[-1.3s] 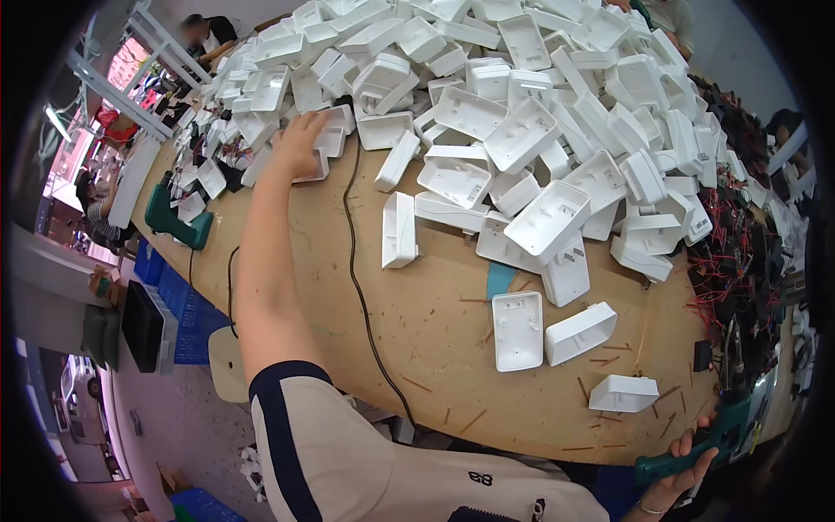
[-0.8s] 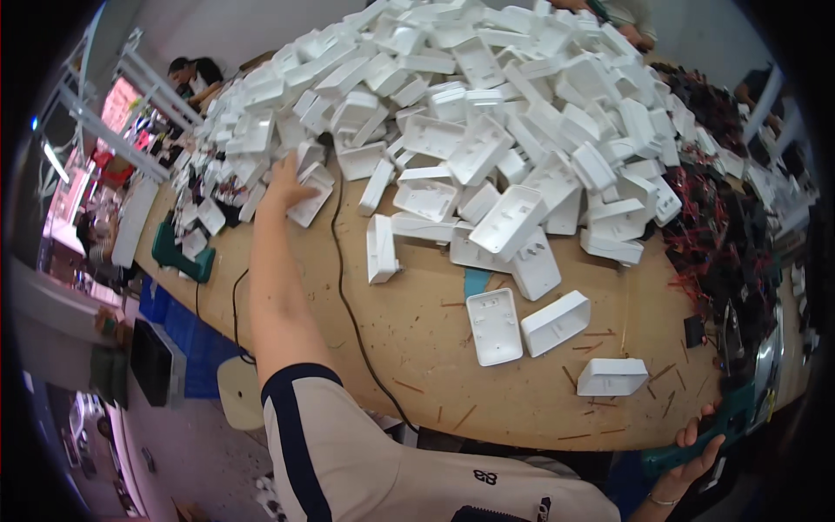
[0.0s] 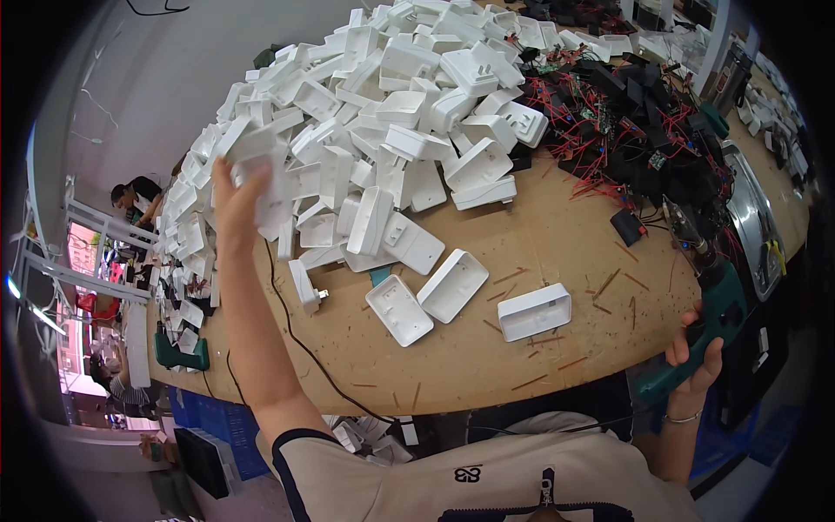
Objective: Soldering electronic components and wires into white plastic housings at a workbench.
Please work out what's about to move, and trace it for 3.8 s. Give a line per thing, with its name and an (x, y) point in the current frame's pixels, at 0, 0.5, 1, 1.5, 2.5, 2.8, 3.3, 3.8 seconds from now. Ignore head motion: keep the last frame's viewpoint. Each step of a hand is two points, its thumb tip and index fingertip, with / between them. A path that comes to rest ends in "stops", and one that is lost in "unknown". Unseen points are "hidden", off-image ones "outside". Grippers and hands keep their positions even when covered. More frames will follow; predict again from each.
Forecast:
green soldering gun: (715, 313) (728, 326) (726, 344) (720, 354) (727, 346) (733, 346) stops
white plastic housing: (266, 185) (369, 124) (515, 313) (500, 241) stops
white plastic housing: (535, 312) (535, 312) (535, 312) (531, 247) (614, 292) stops
circuit board with red wires and black battery: hidden hidden hidden hidden hidden hidden (618, 166) (549, 176)
left hand: (262, 170)/(236, 153) (363, 94)/(350, 71) (490, 284)/(490, 255) (509, 234)/(504, 224) (606, 269)/(607, 234) (682, 103)/(670, 71) (606, 181)/(612, 152) (570, 193)/(550, 162)
right hand: (719, 339)/(696, 296) (728, 357)/(709, 310) (728, 376)/(708, 329) (723, 383)/(701, 335) (730, 373)/(712, 333) (734, 371)/(719, 332) (737, 372)/(724, 332) (734, 379)/(719, 335)

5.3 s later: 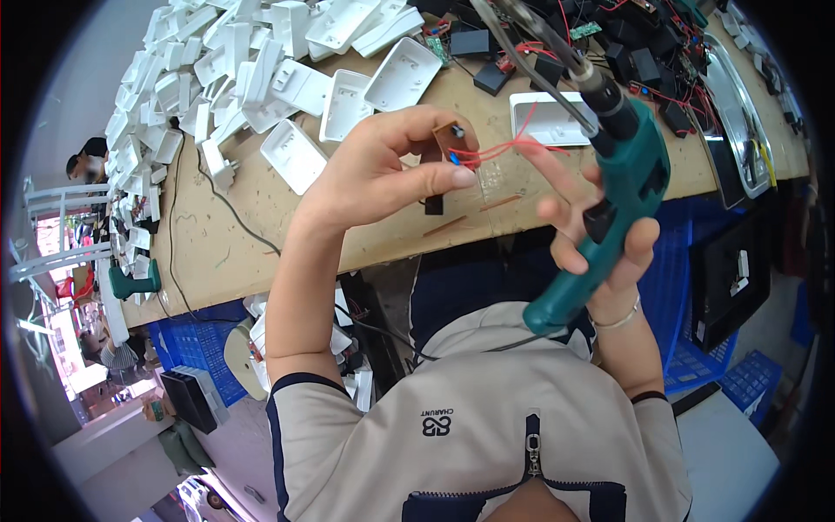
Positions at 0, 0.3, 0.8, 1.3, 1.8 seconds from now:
green soldering gun: (626, 183) (603, 166) (624, 182) (642, 191) (665, 156)
circuit board with red wires and black battery: (451, 149) (436, 154) (413, 188) (435, 173) (458, 155)
left hand: (471, 180)/(469, 148) (458, 178)/(442, 156) (533, 206)/(534, 195) (551, 189)/(551, 186) (562, 160)/(559, 155)
right hand: (658, 225)/(586, 150) (621, 209)/(552, 141) (650, 217)/(597, 166) (671, 205)/(623, 159) (692, 145)/(651, 111)

